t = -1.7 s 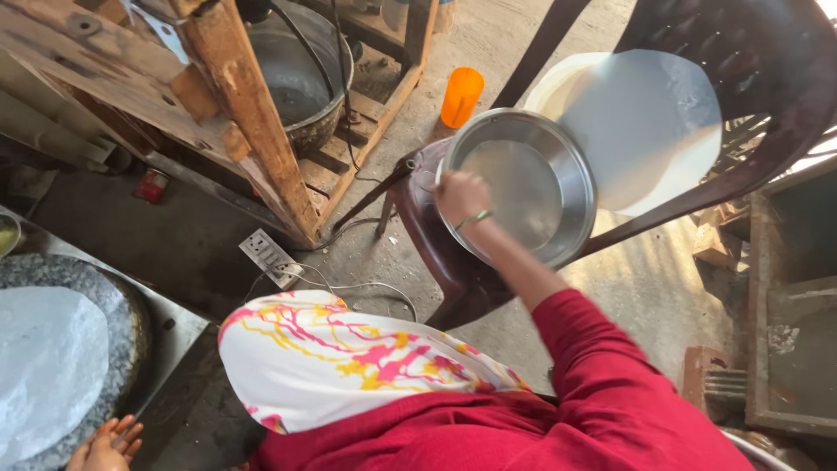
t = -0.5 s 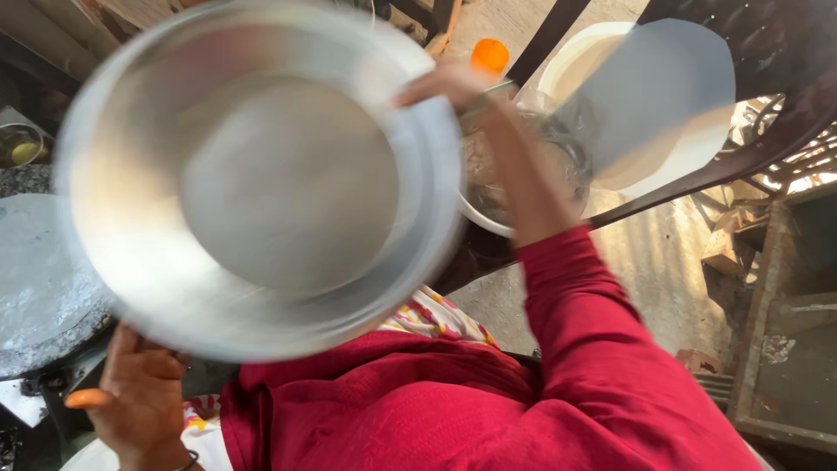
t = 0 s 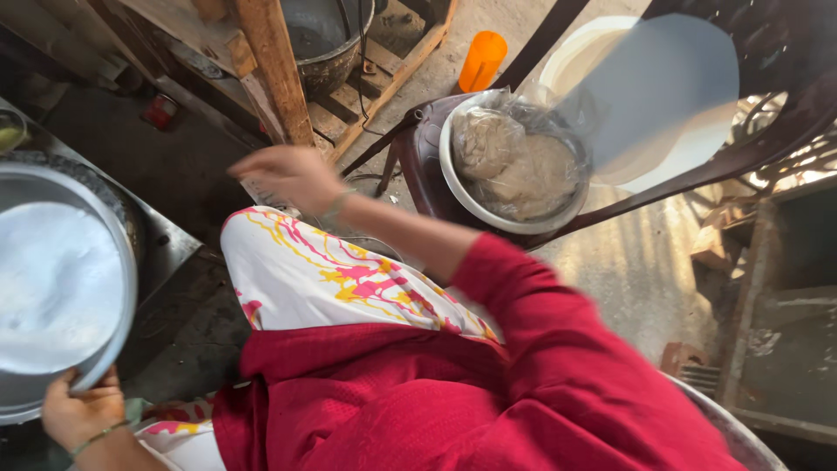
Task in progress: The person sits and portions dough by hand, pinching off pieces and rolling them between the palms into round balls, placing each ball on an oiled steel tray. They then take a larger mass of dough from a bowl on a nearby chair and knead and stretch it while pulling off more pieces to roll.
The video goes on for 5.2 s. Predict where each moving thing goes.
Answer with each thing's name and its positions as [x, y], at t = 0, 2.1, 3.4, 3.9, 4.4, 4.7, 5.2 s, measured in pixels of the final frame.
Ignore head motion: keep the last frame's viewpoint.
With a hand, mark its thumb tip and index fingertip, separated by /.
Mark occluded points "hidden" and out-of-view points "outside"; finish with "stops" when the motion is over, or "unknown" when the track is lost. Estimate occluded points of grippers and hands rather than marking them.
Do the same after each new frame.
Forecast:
round steel tray: [29, 290] [51, 279] stops
clear plastic sheet: [539, 141] [570, 115] [558, 136] [558, 136] [558, 136] [558, 136] hidden
piece of dough: hidden hidden [520, 197] [601, 121] [339, 196] [150, 243] [45, 326]
right hand: [247, 178]/[237, 169] [516, 208]/[509, 173] [527, 180]/[526, 171] [606, 130]/[594, 102] [355, 219]/[343, 182] [200, 211]/[198, 183] [26, 287]/[54, 302]

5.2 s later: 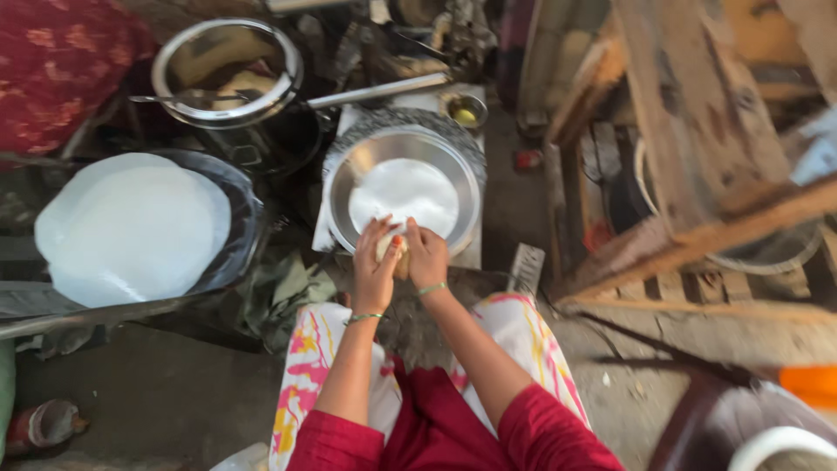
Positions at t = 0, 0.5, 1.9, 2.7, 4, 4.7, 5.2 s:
piece of dough: [394, 249] [415, 252] [346, 225] [344, 227] [390, 232] [400, 244] [402, 252]
small dough ball: hidden hidden [458, 228] [456, 225] [407, 160] stops
left hand: [401, 249]/[396, 222] [425, 272]/[418, 231] [363, 223]/[361, 219] [363, 226]/[360, 220] [405, 226]/[359, 206] [401, 264]/[375, 217] [415, 264]/[404, 257]
right hand: [413, 222]/[405, 236] [409, 218]/[413, 231] [454, 205]/[453, 199] [466, 198]/[455, 209] [408, 224]/[395, 233] [384, 231]/[399, 235] [401, 220]/[412, 238]

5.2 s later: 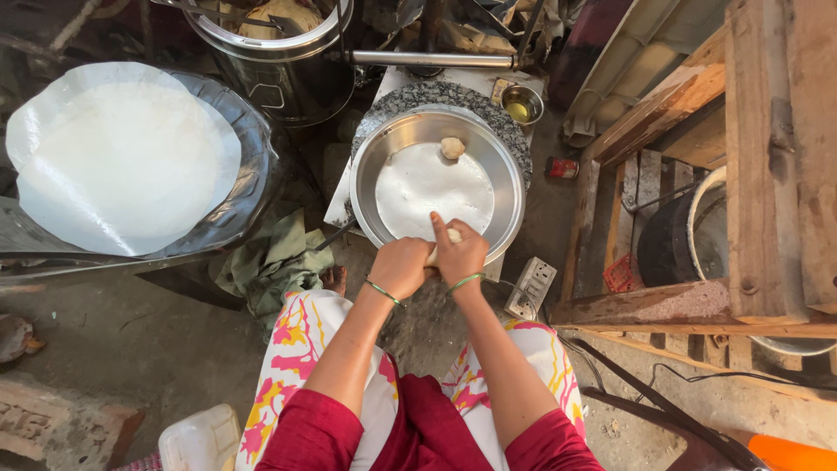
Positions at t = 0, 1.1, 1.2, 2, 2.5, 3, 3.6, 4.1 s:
piece of dough: [429, 254] [381, 232] [383, 232] [386, 232] [384, 238] [368, 238] [351, 238] [346, 260]
small dough ball: [452, 237] [492, 230] [496, 228] [492, 227] [479, 244] [461, 185] [448, 177] [448, 177]
left hand: [441, 272]/[430, 261] [380, 207]/[390, 220] [382, 210]/[392, 221] [387, 203]/[402, 224] [397, 221]/[403, 210] [380, 195]/[384, 235] [363, 208]/[360, 226] [368, 236]/[365, 249]
right hand: [435, 218]/[442, 240] [484, 215]/[491, 205] [490, 212]/[495, 203] [503, 203]/[487, 193] [501, 204]/[486, 231] [521, 207]/[497, 203] [679, 401]/[676, 399] outside

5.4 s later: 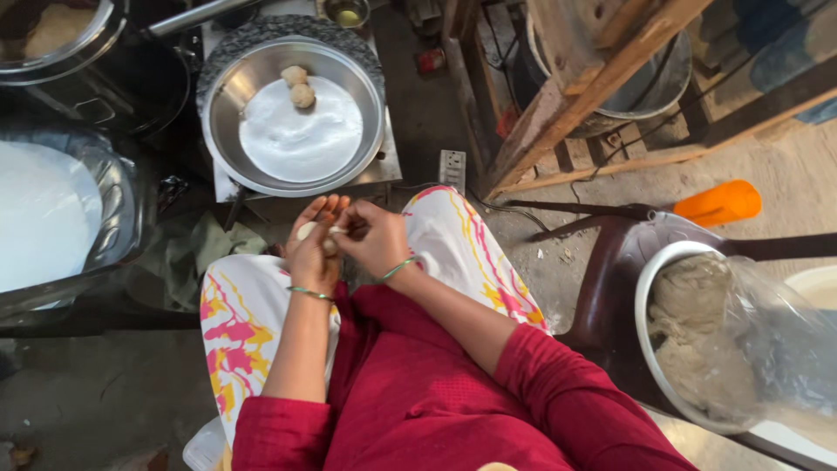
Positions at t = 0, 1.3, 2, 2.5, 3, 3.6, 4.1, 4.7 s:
piece of dough: [318, 234] [376, 230] [362, 231] [354, 231] [341, 184] [259, 100] stops
left hand: [330, 217]/[323, 200] [313, 197]/[389, 180] [296, 206]/[361, 181] [280, 216]/[331, 211] [265, 204]/[302, 202] [272, 199]/[312, 198] [286, 192]/[308, 193] [271, 213]/[288, 212]
right hand: [336, 235]/[346, 227] [493, 224]/[500, 190] [321, 250]/[320, 209] [345, 218]/[343, 224] [353, 138]/[332, 166] [491, 185]/[481, 190] [688, 381]/[687, 339] [648, 363]/[647, 349]

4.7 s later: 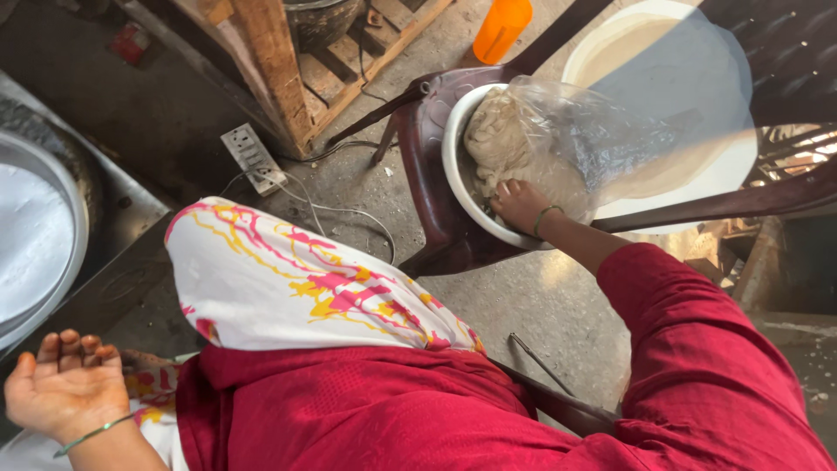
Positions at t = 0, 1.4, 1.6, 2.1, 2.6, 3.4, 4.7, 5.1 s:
piece of dough: hidden [339, 162] [137, 230] [96, 332] [72, 327] [106, 307] [124, 277] [119, 302]
left hand: [27, 361]/[53, 342] [74, 319]/[104, 303] [81, 318]/[105, 301] [15, 348]/[52, 330] [68, 318]/[35, 314] [123, 309]/[110, 308] [134, 288]/[157, 295] [57, 331]/[84, 291]
right hand: [507, 210]/[501, 198] [339, 85]/[339, 121] [107, 141]/[137, 203] [98, 248]/[89, 267] [108, 319]/[99, 323] [109, 313]/[83, 310] [113, 285]/[106, 281] [111, 311]/[81, 299]

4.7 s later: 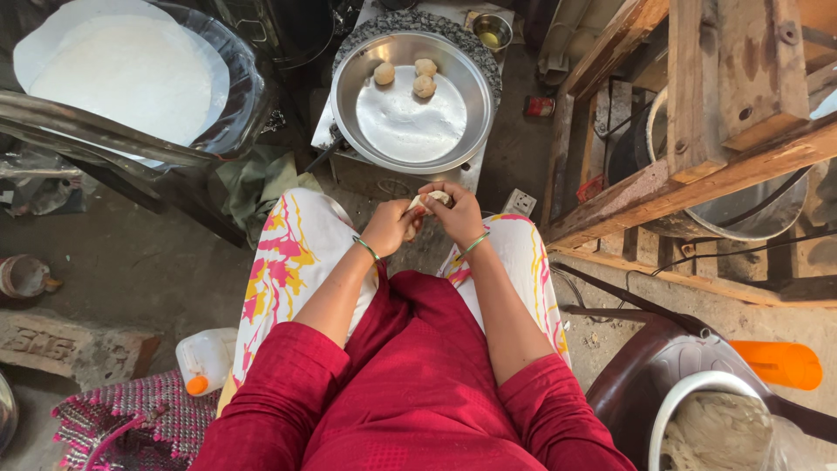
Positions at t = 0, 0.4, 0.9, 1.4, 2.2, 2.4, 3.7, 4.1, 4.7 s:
piece of dough: [426, 200] [412, 208] [409, 212] [375, 204] [383, 203] [392, 202] [374, 196] [369, 190] [380, 193]
small piece of dough: hidden hidden hidden [459, 187] [421, 209] [417, 207] [444, 209] stops
left hand: [418, 209]/[416, 224] [384, 185]/[396, 179] [389, 179]/[400, 180] [371, 178]/[390, 181] [375, 187]/[387, 172] [380, 176]/[403, 181] [389, 184]/[388, 178] [388, 180]/[386, 182] [412, 196]/[396, 196]
right hand: [424, 199]/[423, 193] [414, 210]/[413, 188] [403, 212]/[407, 204] [463, 178]/[461, 175] [406, 210]/[402, 191] [397, 213]/[403, 191] [438, 194]/[439, 187] [431, 194]/[431, 190] [426, 195]/[425, 197]

